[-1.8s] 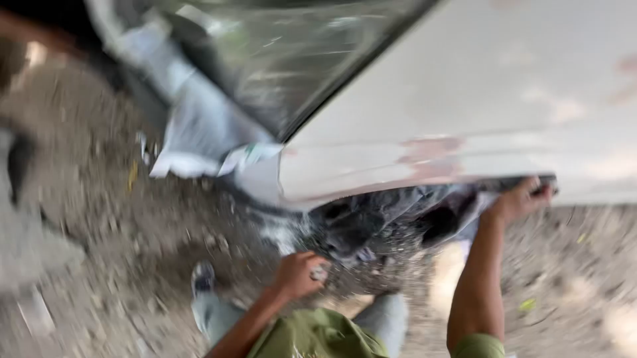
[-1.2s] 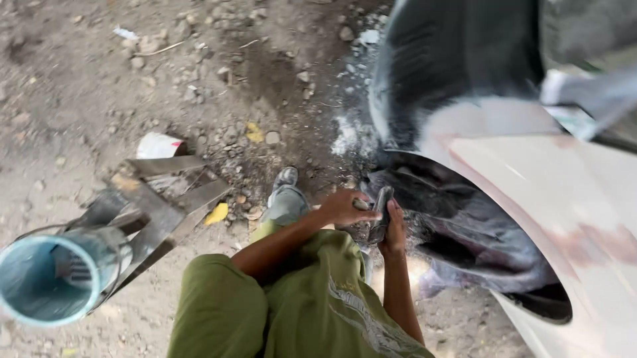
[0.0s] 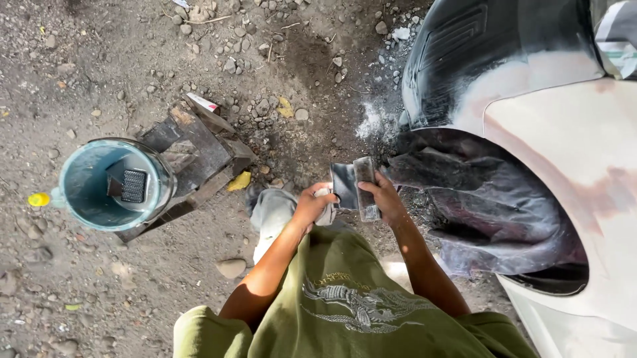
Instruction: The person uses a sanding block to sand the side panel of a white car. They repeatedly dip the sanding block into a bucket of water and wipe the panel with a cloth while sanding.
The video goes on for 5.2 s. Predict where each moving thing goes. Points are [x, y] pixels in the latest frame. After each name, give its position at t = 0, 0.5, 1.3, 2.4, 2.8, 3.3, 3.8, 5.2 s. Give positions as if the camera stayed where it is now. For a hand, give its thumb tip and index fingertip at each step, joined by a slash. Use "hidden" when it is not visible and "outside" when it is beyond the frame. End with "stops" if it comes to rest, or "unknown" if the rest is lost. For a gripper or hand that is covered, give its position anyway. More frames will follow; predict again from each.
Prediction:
long gray sanding block: [366, 189] [267, 179] [140, 175] hidden hidden hidden hidden hidden
dark sandpaper sheet: [344, 186] [210, 173] [95, 198] [152, 195] [157, 189] [157, 193] [173, 184] [164, 187]
black textured sanding block: [133, 186] [133, 186] [133, 186] hidden hidden hidden [176, 172] [214, 188]
crumpled grayish cloth: [324, 206] [194, 203] [97, 233] [146, 234] [153, 226] [155, 226] [172, 195] hidden
left hand: [335, 199]/[335, 188] [201, 198]/[198, 181] [98, 218]/[90, 211] [149, 217]/[144, 209] [155, 210]/[150, 202] [158, 211]/[151, 206] [178, 194]/[172, 187] [188, 190]/[185, 193]
right hand: [361, 184]/[359, 174] [280, 174]/[281, 166] [168, 185]/[167, 177] [188, 185]/[186, 177] [187, 198]/[182, 191] [198, 180]/[198, 172] [186, 175]/[185, 163] [216, 193]/[221, 180]

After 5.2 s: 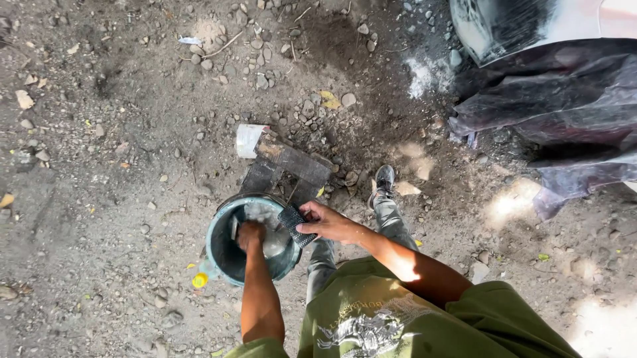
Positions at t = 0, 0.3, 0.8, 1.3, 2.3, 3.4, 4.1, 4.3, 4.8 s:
dark sandpaper sheet: [235, 229] [237, 232] [271, 217] [310, 185] [391, 150] [494, 121] [501, 101] stops
black textured sanding block: [297, 225] [298, 228] [330, 200] [350, 194] [402, 178] [512, 114] [513, 89] stops
crumpled grayish cloth: hidden [254, 255] [275, 254] [310, 230] [369, 175] [472, 130] [480, 121] stops
left hand: [258, 223]/[255, 227] [254, 232]/[242, 234] [276, 227]/[275, 237] [305, 203]/[304, 204] [388, 161]/[376, 157] [493, 138]/[483, 113] [496, 138]/[505, 82] [497, 142]/[504, 80] [483, 136]/[505, 73]
right hand: [300, 229]/[298, 213] [302, 232]/[293, 202] [314, 214]/[316, 199] [347, 208]/[333, 188] [385, 194]/[400, 161] [488, 115]/[511, 98] [492, 96]/[521, 88] [490, 97]/[520, 89] [486, 102]/[515, 89]

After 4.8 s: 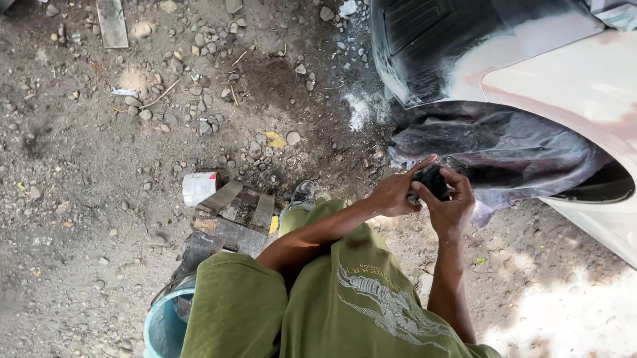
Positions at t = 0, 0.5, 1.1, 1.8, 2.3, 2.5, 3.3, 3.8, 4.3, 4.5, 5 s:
crumpled grayish cloth: [412, 196] [415, 196] [417, 198] [417, 192] [411, 187] [405, 188] [410, 179] [402, 185] [402, 181] [396, 181] [384, 185]
left hand: [419, 212]/[431, 156] [423, 215]/[434, 153] [423, 218]/[438, 157] [420, 216]/[439, 158] [436, 185]/[437, 156] [432, 185]/[432, 163] [427, 177]/[424, 171] [430, 172]/[426, 178] [436, 182]/[426, 180] [428, 185]/[421, 183] [418, 184]/[419, 176]
right hand: [417, 185]/[441, 172] [421, 179]/[440, 169] [426, 175]/[445, 167] [435, 191]/[445, 173] [429, 188]/[447, 167] [426, 190]/[447, 166] [425, 183]/[449, 166] [427, 181]/[452, 166] [422, 187]/[445, 169] [415, 187]/[440, 169] [408, 187]/[422, 173]

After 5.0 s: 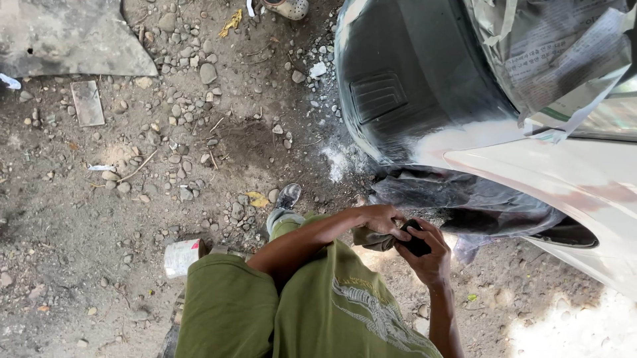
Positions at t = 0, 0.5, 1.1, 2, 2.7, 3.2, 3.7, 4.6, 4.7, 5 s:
dark sandpaper sheet: [416, 241] [411, 237] [410, 239] [421, 240] [444, 247] [481, 276] [462, 289] [459, 282] [461, 283] [456, 282]
black textured sanding block: [418, 240] [412, 236] [411, 237] [425, 242] [447, 253] hidden hidden [447, 294] [449, 295] [445, 288]
crumpled grayish cloth: [374, 239] [376, 238] [375, 237] [388, 238] [433, 226] [429, 247] [425, 266] [452, 251] [454, 252] [460, 247]
left hand: [407, 238]/[408, 227] [406, 237]/[408, 228] [403, 235]/[403, 228] [417, 238]/[416, 226] [446, 248]/[454, 218] [447, 279]/[473, 274] [445, 276]/[441, 270] [455, 268]/[466, 264] [457, 268]/[468, 264] [459, 269]/[470, 258]
right hand: [396, 245]/[408, 230] [390, 249]/[418, 226] [400, 253]/[419, 236] [411, 245]/[422, 235] [460, 251]/[459, 243] [501, 292]/[488, 257] [483, 311]/[478, 275] [476, 303]/[462, 283] [479, 307]/[463, 282] [467, 300]/[459, 278]

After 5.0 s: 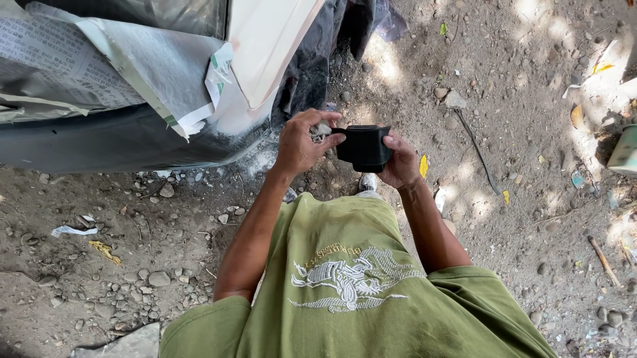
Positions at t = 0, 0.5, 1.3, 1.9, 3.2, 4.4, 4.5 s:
dark sandpaper sheet: [362, 144] [341, 147] outside outside outside [390, 1] outside
black textured sanding block: [367, 157] [345, 149] [393, 2] outside outside [391, 3] outside
crumpled grayish cloth: [320, 131] [316, 147] outside hidden hidden hidden hidden
left hand: [346, 141]/[339, 119] [336, 169]/[333, 133] outside outside outside outside outside
right hand: [388, 138]/[367, 129] [348, 162]/[341, 140] [378, 12]/outside outside [383, 8]/outside [375, 14]/outside outside

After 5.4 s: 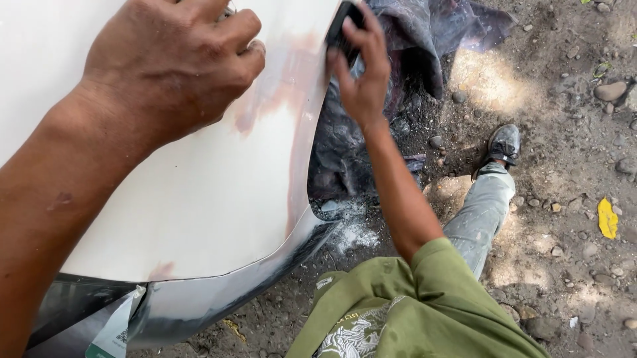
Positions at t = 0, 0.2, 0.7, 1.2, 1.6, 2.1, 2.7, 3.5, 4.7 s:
dark sandpaper sheet: [344, 29] [311, 121] [345, 38] [365, 12] [350, 42] [314, 113] [351, 25] [357, 27] [348, 55]
black textured sanding block: [347, 30] [314, 122] [348, 39] [368, 13] [353, 43] [317, 115] [354, 26] [360, 28] [351, 56]
crumpled grayish cloth: [229, 14] [203, 11] [202, 16] [200, 21] [203, 19] [189, 12] [175, 34] [155, 66] [170, 68]
left hand: [223, 44]/[222, 49] [226, 45]/[200, 64] [226, 54]/[199, 79] [236, 63]/[206, 84] [235, 59]/[206, 81] [230, 49]/[199, 70] [247, 40]/[220, 64] [177, 74]/[175, 34] [181, 73]/[181, 28]
right hand: [329, 62]/[338, 40] [303, 138]/[304, 123] [338, 56]/[346, 33] [345, 35]/[358, 12] [342, 59]/[348, 40] [313, 110]/[316, 96] [332, 49]/[343, 22] [347, 45]/[358, 20] [337, 69]/[360, 36]

